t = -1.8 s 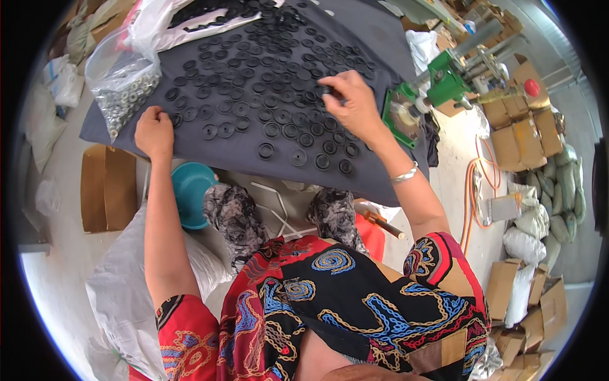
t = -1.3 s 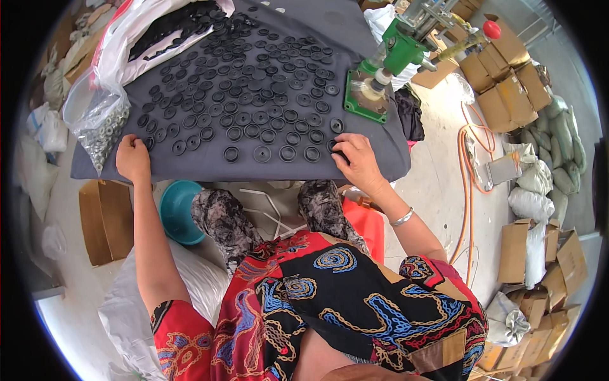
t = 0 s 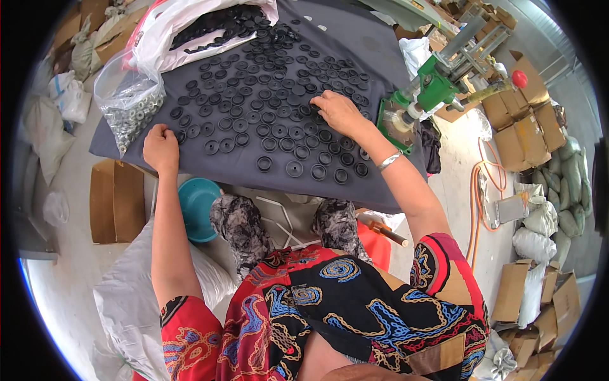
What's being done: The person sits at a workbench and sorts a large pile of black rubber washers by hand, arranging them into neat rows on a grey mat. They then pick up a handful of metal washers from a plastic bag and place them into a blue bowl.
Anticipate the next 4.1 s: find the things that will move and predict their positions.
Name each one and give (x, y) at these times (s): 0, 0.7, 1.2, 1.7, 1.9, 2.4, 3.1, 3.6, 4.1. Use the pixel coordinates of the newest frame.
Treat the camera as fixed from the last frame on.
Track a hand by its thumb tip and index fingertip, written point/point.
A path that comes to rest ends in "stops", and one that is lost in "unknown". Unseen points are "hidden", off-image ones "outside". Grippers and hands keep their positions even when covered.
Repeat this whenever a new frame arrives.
right hand: (322, 110)/(314, 105) (344, 128)/(339, 124) (343, 127)/(341, 123) (294, 102)/(298, 96) (297, 101)/(300, 94) (303, 98)/(302, 94) (307, 98)/(309, 95) (305, 80)/(306, 77) (318, 77)/(313, 76)

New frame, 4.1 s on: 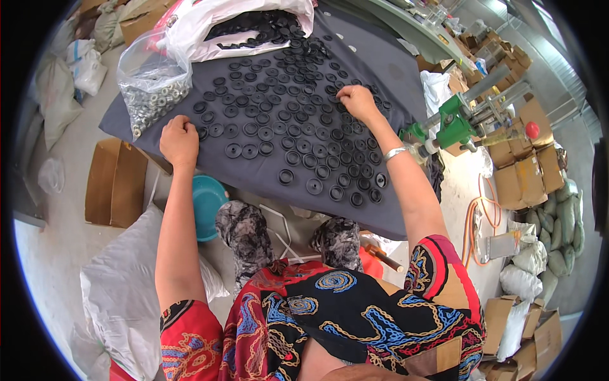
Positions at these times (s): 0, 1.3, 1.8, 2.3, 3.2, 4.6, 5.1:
right hand: (343, 98)/(338, 96) (316, 93)/(313, 95) (323, 79)/(321, 79) (330, 81)/(321, 78) (381, 86)/(373, 80) (357, 96)/(348, 87) (395, 118)/(390, 109)

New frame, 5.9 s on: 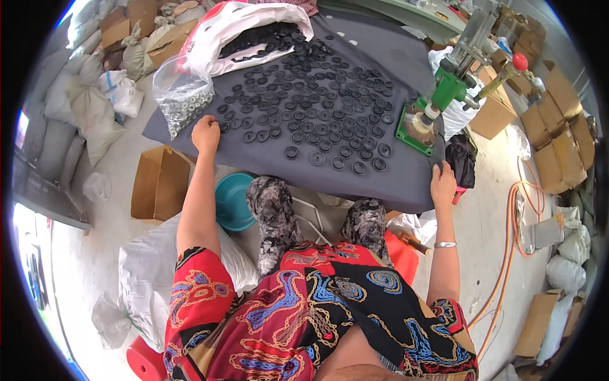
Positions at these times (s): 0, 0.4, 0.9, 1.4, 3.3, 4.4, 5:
handful of metal bearings: hidden hidden hidden hidden hidden (206, 137) (263, 182)
left hand: (214, 122)/(214, 119) (233, 107)/(224, 97) (252, 101)/(239, 96) (188, 90)/(185, 92) (199, 93)/(195, 90) (194, 127)/(200, 123) (254, 164)/(261, 164)
right hand: (436, 166)/(444, 161) (434, 165)/(441, 161) (435, 167)/(442, 164) (436, 170)/(443, 166) (437, 170)/(445, 166) (447, 167)/(452, 162) (274, 175)/(269, 165)

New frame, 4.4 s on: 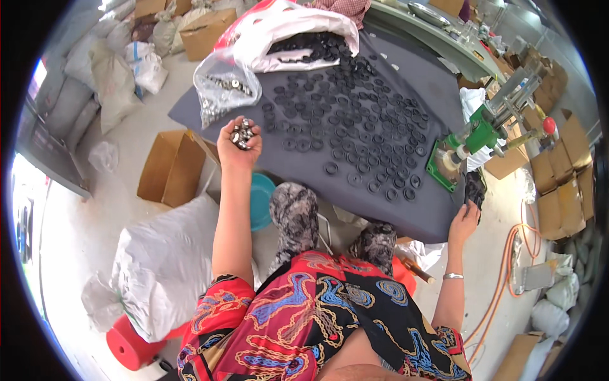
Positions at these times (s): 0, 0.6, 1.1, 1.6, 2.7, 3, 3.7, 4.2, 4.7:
handful of metal bearings: (242, 135) (296, 194) (301, 185) (293, 183) (305, 200) (301, 198) (298, 189) (295, 186) (292, 185)
small metal bearing: hidden hidden (302, 169) (291, 123) (282, 122) (282, 122) (290, 123) (290, 124) (283, 119)
left hand: (230, 121)/(238, 119) (289, 173)/(297, 175) (293, 164)/(302, 162) (282, 166)/(295, 165) (318, 189)/(313, 178) (308, 184)/(307, 177) (299, 169)/(303, 174) (295, 163)/(299, 170) (292, 164)/(296, 170)
right hand: (465, 206)/(470, 201) (310, 189)/(307, 178) (309, 175)/(308, 167) (294, 126)/(294, 121) (299, 181)/(296, 179) (296, 179)/(293, 176) (293, 126)/(292, 122) (292, 127)/(291, 123) (287, 123)/(286, 119)

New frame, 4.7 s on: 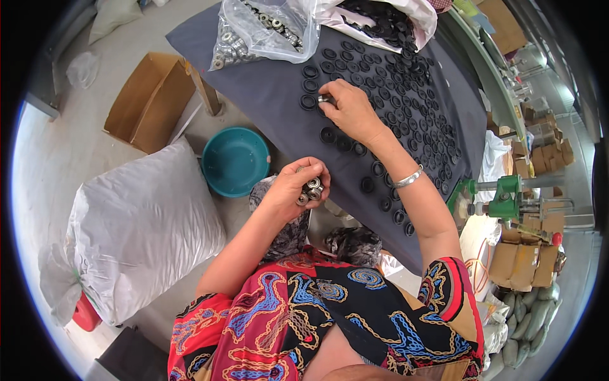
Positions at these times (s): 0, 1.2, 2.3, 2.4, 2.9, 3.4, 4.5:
handful of metal bearings: (311, 190) (305, 189) (294, 192) (294, 193) (318, 221) (335, 239) hidden
small metal bearing: (324, 98) (307, 98) stops
left hand: (319, 164)/(320, 172) (310, 162)/(312, 171) (305, 192)/(300, 179) (305, 193)/(300, 180) (326, 209)/(326, 196) (202, 148)/(203, 146) (174, 140)/(173, 140)
right hand: (324, 103)/(324, 96) (309, 103)/(306, 94) (295, 167)/(268, 166) (292, 168)/(268, 166) (298, 179)/(281, 179) (338, 231)/(328, 235) (245, 148)/(236, 150)

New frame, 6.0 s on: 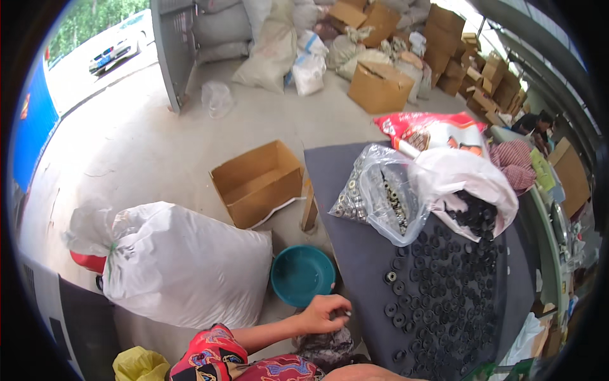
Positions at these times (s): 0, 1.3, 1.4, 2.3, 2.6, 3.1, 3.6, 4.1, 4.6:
handful of metal bearings: hidden hidden hidden outside outside (363, 372) (373, 245) (360, 257) (362, 261)
small metal bearing: hidden hidden hidden hidden hidden (382, 364) (435, 314) (403, 259) (399, 257)
left hand: (345, 319)/(348, 311) outside/(377, 380) outside outside (364, 369)/(365, 373) (378, 353)/(375, 360) (365, 223)/(377, 225) (350, 236)/(365, 234) (353, 240)/(367, 238)
right hand: (376, 335)/(366, 335) outside outside outside/(371, 377) (369, 377)/(371, 369) (384, 369)/(387, 361) (433, 320)/(436, 311) (406, 264)/(406, 255) (400, 262)/(400, 256)

